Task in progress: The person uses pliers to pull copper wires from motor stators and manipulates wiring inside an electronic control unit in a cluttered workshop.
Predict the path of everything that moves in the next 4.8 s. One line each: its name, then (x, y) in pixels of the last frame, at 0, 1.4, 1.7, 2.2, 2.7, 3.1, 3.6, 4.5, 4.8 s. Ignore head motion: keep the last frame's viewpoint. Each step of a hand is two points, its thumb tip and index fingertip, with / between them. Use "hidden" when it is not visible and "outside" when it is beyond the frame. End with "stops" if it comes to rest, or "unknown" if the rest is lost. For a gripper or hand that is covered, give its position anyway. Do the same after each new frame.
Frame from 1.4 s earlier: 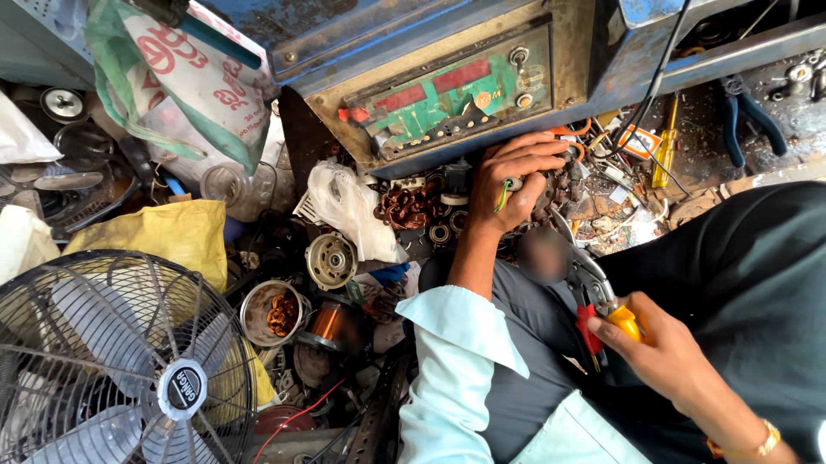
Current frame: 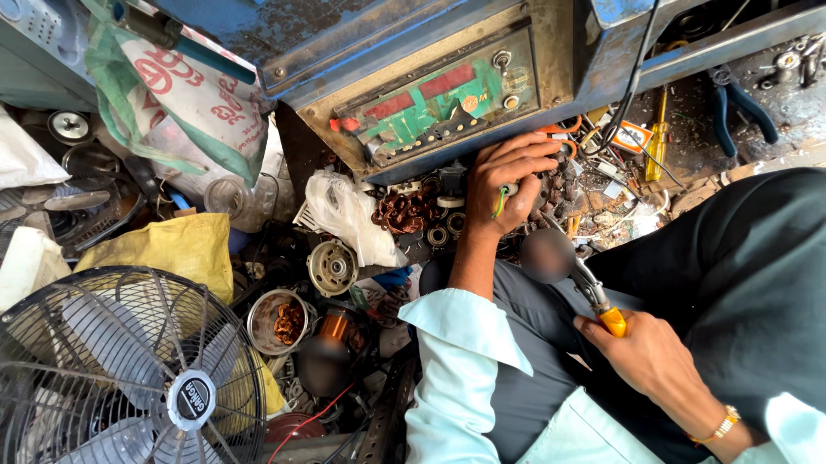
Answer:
metal snips with red and yellow handles: (592, 289) (592, 292) (585, 290) (599, 277) (591, 286) (593, 281) (602, 277) stops
right hand: (581, 324)/(619, 349) (581, 321)/(604, 344) (575, 317)/(596, 333) (595, 311)/(638, 320) (597, 330)/(591, 317) (595, 330)/(621, 302) (607, 316)/(625, 284) (599, 310)/(644, 333) (603, 312)/(624, 296)

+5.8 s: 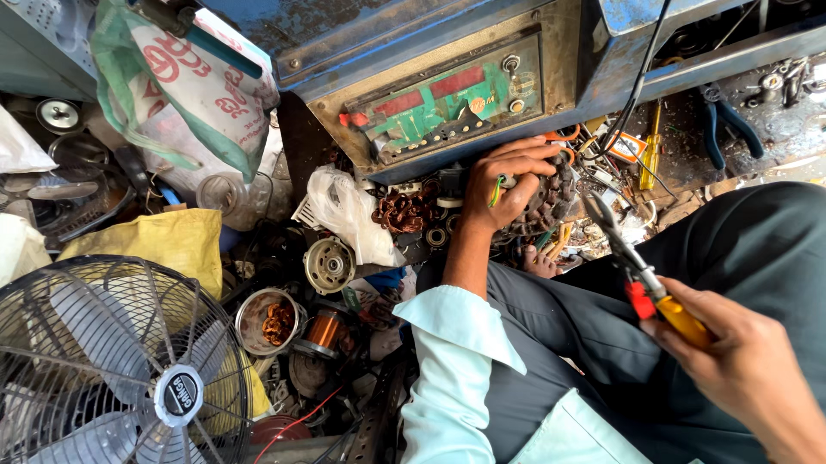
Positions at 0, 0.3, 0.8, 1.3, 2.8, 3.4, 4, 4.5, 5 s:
metal snips with red and yellow handles: (638, 271) (626, 291) (631, 277) (615, 264) (640, 257) (613, 279) (609, 280) (610, 283) (606, 277)
left hand: (532, 176)/(548, 170) (535, 180)/(548, 175) (536, 178)/(547, 177) (535, 176)/(549, 177) (544, 175)/(556, 182) (547, 181)/(555, 186) (553, 165)/(548, 151) (563, 180)/(555, 177) (556, 179)/(551, 173)
right hand: (656, 330)/(668, 283) (647, 349)/(655, 293) (668, 324)/(662, 280) (665, 295)/(662, 279) (678, 282)/(716, 280) (628, 314)/(618, 316) (612, 327)/(616, 328) (600, 321)/(617, 327) (595, 316)/(633, 333)

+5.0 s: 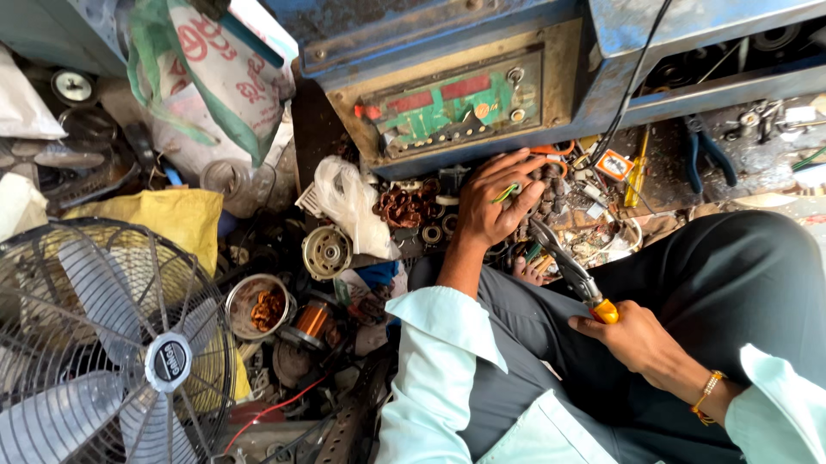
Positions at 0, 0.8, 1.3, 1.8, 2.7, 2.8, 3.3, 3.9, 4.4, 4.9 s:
metal snips with red and yellow handles: (583, 285) (586, 289) (555, 300) (584, 286) (580, 290) (582, 287) (585, 293) (579, 293) (579, 293) (566, 283)
left hand: (540, 184)/(536, 180) (534, 179)/(528, 181) (522, 171)/(529, 156) (526, 172)/(531, 158) (526, 172)/(533, 162) (527, 172)/(536, 158) (535, 173)/(537, 175) (529, 172)/(533, 171) (528, 173)/(536, 162) (522, 170)/(530, 160)
right hand: (570, 321)/(606, 341) (591, 325)/(616, 339) (556, 342)/(574, 323) (591, 316)/(594, 320) (575, 329)/(582, 335) (590, 328)/(592, 329) (609, 329)/(592, 326) (565, 320)/(585, 340) (570, 331)/(584, 335) (587, 332)/(602, 311)

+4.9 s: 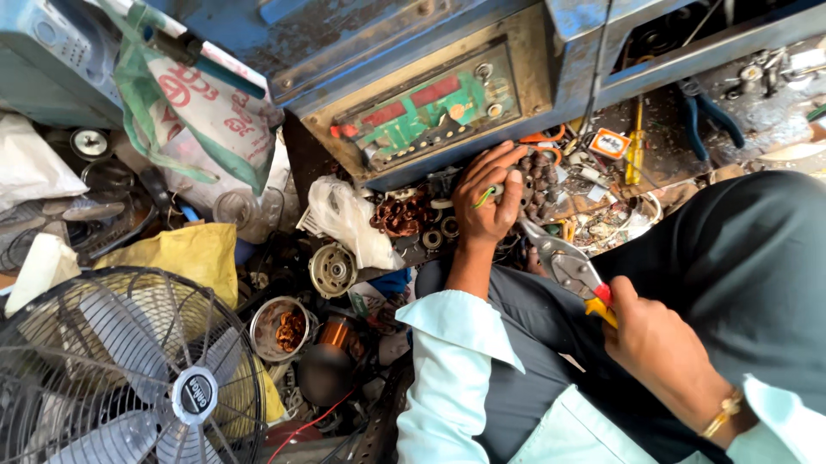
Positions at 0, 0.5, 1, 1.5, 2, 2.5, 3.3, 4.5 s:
metal snips with red and yellow handles: (578, 276) (589, 277) (599, 287) (614, 279) (606, 282) (612, 284) (594, 285) (594, 295)
left hand: (512, 169)/(521, 158) (515, 169)/(520, 158) (513, 172)/(518, 176) (512, 173)/(519, 168) (515, 174)/(522, 156) (524, 179)/(538, 166) (525, 179)/(540, 167) (527, 184)/(541, 174)
right hand: (605, 324)/(618, 301) (618, 324)/(619, 279) (618, 333)/(627, 322) (634, 335)/(646, 317) (626, 329)/(645, 303) (652, 314)/(647, 303) (635, 315)/(642, 311) (605, 329)/(616, 319)

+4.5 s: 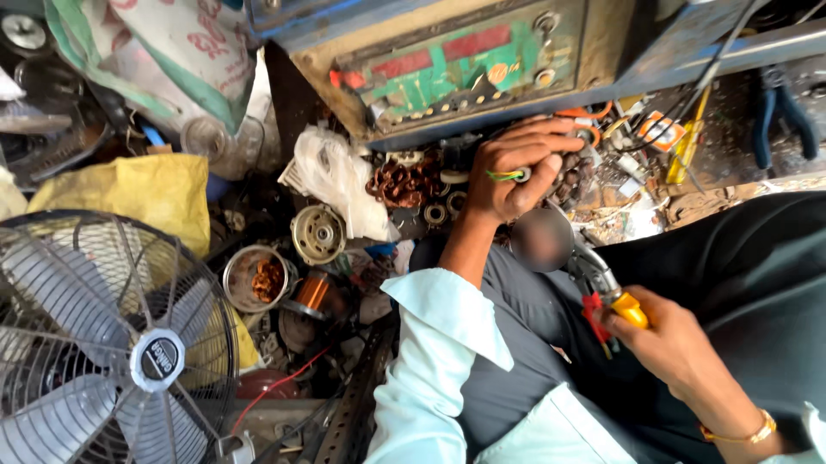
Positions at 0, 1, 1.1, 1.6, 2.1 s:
metal snips with red and yellow handles: (598, 280) (600, 265) (601, 264) (606, 263) (615, 254)
right hand: (606, 317)/(617, 306) (595, 298)/(627, 327) (594, 296)/(615, 309) (603, 295)/(629, 295) (629, 300)/(652, 305)

